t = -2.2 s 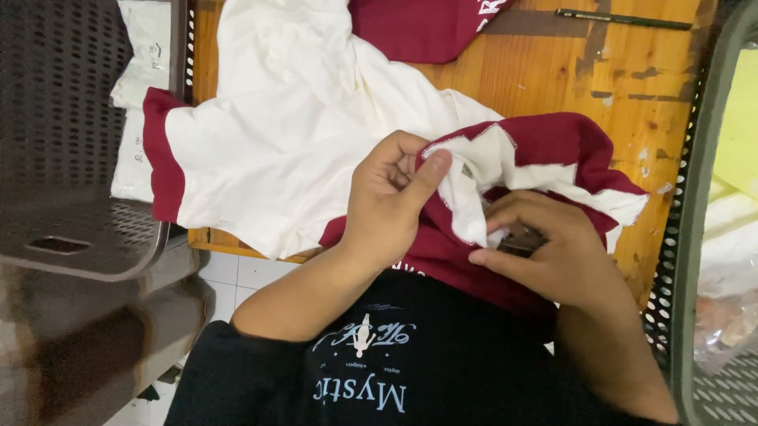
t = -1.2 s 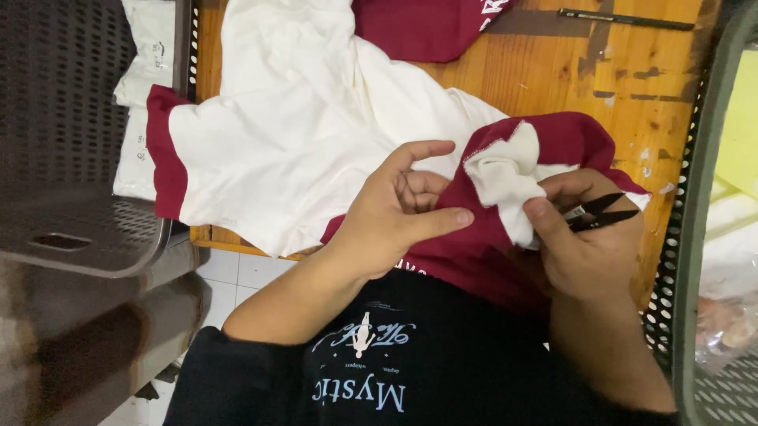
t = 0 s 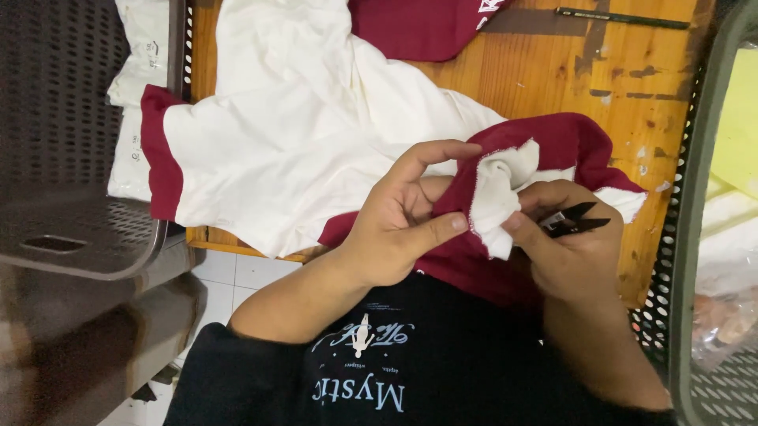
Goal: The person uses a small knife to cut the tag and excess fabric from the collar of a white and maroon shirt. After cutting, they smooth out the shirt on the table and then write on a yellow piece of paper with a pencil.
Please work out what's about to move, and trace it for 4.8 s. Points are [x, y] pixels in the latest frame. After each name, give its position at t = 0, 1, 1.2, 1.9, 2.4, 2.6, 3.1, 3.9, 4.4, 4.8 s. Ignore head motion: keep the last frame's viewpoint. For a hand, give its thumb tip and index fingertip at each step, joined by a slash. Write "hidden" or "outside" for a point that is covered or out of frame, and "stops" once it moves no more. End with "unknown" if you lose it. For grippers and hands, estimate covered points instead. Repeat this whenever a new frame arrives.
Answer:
white and maroon shirt: [355, 147] [352, 143] [349, 139] [347, 142] [346, 142] [348, 142] [347, 141] [337, 142] stops
small black thread snips: [568, 220] [556, 199] [542, 199] [547, 211] [506, 214] [531, 222] [510, 232] [530, 233] stops
left hand: [472, 220]/[477, 154] [424, 200]/[451, 165] [413, 186]/[441, 156] [409, 188]/[425, 143] [449, 210]/[434, 160] [431, 215]/[440, 154] [411, 209]/[421, 156] [403, 195]/[394, 138] stops
right hand: [506, 216]/[516, 207] [504, 195]/[516, 139] [481, 204]/[498, 146] [486, 188]/[505, 178] [444, 221]/[467, 163] [461, 218]/[484, 182] [455, 236]/[463, 215] [463, 255]/[483, 213] [470, 255]/[487, 213] [473, 254]/[481, 209]

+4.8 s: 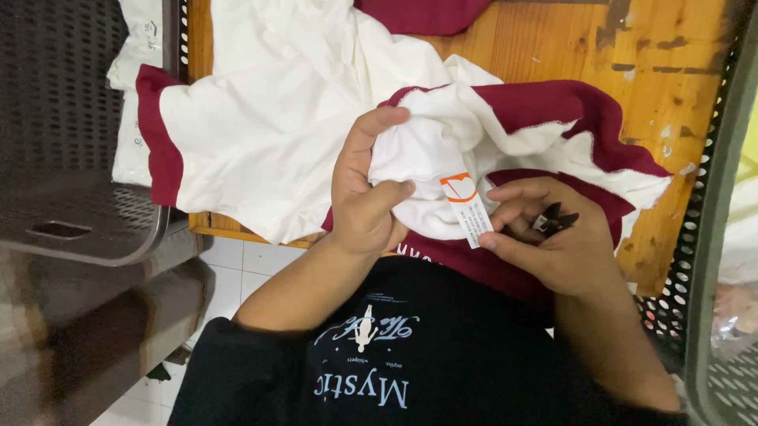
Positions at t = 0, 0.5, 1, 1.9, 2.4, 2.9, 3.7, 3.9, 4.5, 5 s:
white and maroon shirt: [340, 121] [345, 121] [346, 126] [325, 91] [318, 101] [336, 103] [367, 173] [367, 190] [376, 125] [365, 112]
small black thread snips: [552, 220] [562, 215] [582, 197] [620, 7] [606, 12] [622, 28] stops
left hand: [411, 185]/[402, 121] [427, 200]/[432, 118] [419, 202]/[438, 147] [386, 130]/[371, 92] [394, 130]/[378, 97] [391, 177]/[388, 152] [500, 112]/[519, 74] [493, 136]/[516, 119] [503, 248]/[595, 176] [520, 137]/[534, 129]
right hand: [484, 241]/[493, 195] [495, 229]/[505, 194] [518, 200]/[527, 180] [617, 14]/outside [601, 24]/outside [591, 127]/[628, 76] [707, 171]/[744, 131] [697, 200]/[702, 169] [546, 193]/[602, 155] [704, 118]/[717, 76]

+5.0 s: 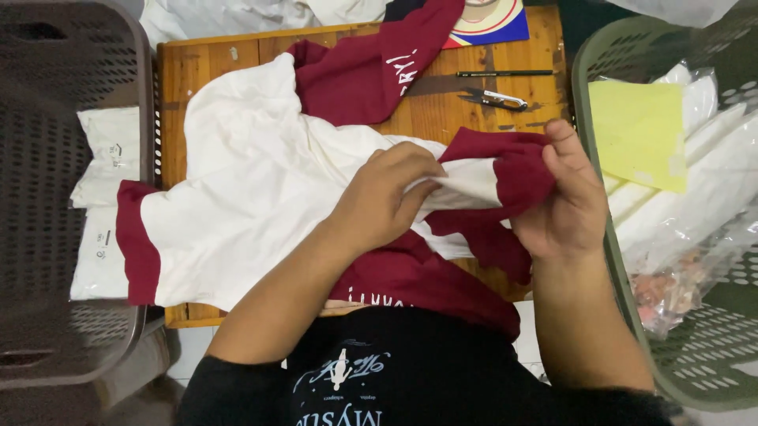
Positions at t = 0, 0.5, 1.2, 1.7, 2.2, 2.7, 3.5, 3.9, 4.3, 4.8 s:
white and maroon shirt: [322, 183] [329, 171] [364, 167] [371, 179] [398, 182] [417, 185] [406, 155] [378, 168] [372, 151] [383, 151]
left hand: [438, 182]/[447, 176] [448, 62]/[453, 61] [471, 212]/[470, 203] [463, 243]/[475, 203] [563, 214]/[564, 218] [611, 155]/[577, 172] [537, 202]/[521, 206] [528, 165]/[524, 115] [478, 131]/[484, 123] [490, 102]/[509, 72]
right hand: [546, 151]/[546, 125] [473, 176]/[511, 151] [510, 238]/[553, 218] [561, 266]/[581, 247] [527, 267]/[606, 221] [563, 223]/[575, 225] [599, 247]/[582, 228] [540, 190]/[536, 186] [546, 204]/[548, 188] [613, 211]/[640, 184]

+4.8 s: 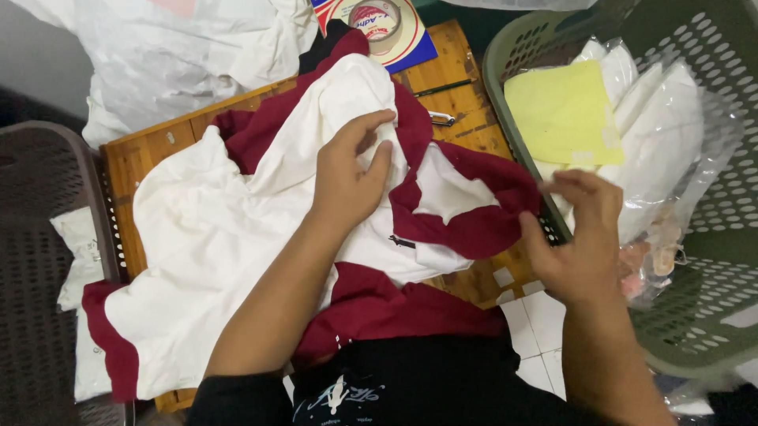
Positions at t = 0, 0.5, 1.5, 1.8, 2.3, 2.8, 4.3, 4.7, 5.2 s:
white and maroon shirt: [296, 215] [308, 211] [318, 206] [316, 203] [315, 212] [311, 212] [247, 266] [235, 275] [245, 267]
left hand: [385, 145]/[393, 115] [335, 260]/[325, 233] [413, 209]/[462, 190] [426, 214]/[446, 192] [401, 172]/[393, 147] [367, 214]/[350, 188] [116, 393]/[125, 358] [163, 403]/[151, 392] [249, 380]/[258, 378]
right hand: [526, 216]/[542, 186] [572, 206]/[555, 212] [493, 277]/[469, 256] [487, 192]/[502, 165] [547, 141]/[539, 119] [483, 194]/[495, 178] [446, 230]/[422, 197] [384, 311]/[372, 293] [366, 349]/[373, 313]

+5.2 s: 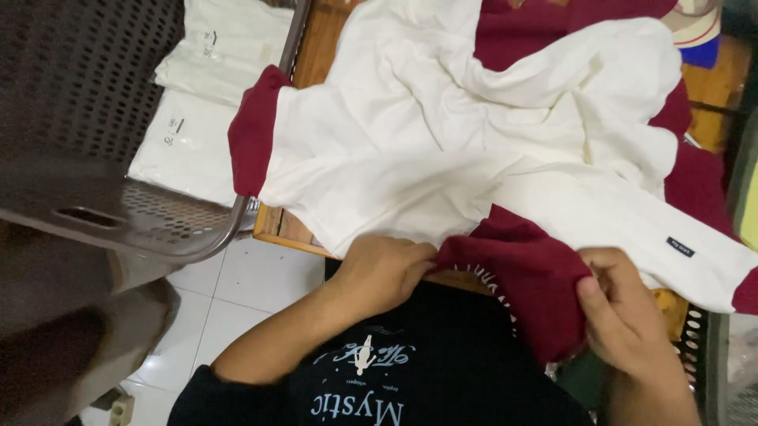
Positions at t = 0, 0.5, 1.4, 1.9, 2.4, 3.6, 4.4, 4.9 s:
white and maroon shirt: [486, 148] [488, 146] [467, 142] [493, 154] [499, 162] [650, 162] [601, 178] [552, 148]
left hand: [424, 255]/[426, 258] [390, 54]/[379, 59] [272, 96]/[266, 97] [280, 157]/[283, 153] [257, 104]/[255, 117] [653, 297]/[688, 303] [702, 132]/[652, 139] [472, 147]/[456, 109]
right hand: [584, 294]/[576, 265] [622, 88]/[621, 46] [635, 192]/[642, 185] unknown

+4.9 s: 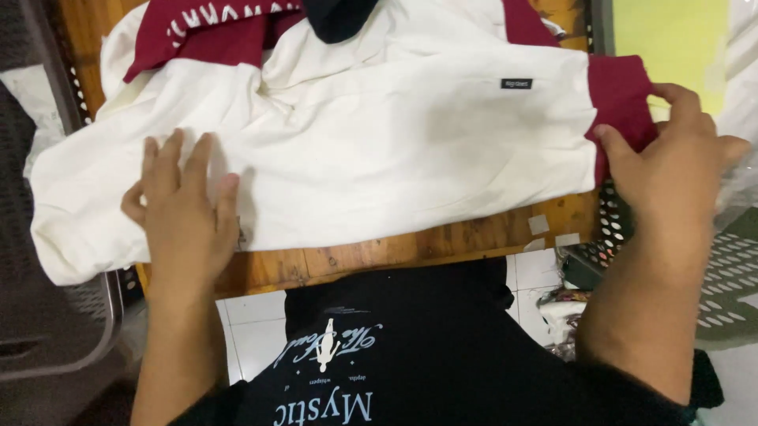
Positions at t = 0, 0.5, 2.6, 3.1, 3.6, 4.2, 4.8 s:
white and maroon shirt: [320, 136] [268, 155] [247, 165] [271, 162] [243, 199] [259, 205] [273, 197]
left hand: [231, 177]/[208, 137] [169, 234]/[173, 215] [49, 255]/[42, 244] [0, 260]/[26, 268] [137, 294]/[42, 268] [138, 297]/[157, 296] [145, 303]/[161, 268]
right hand: [598, 132]/[651, 90] [529, 180]/[536, 149] unknown

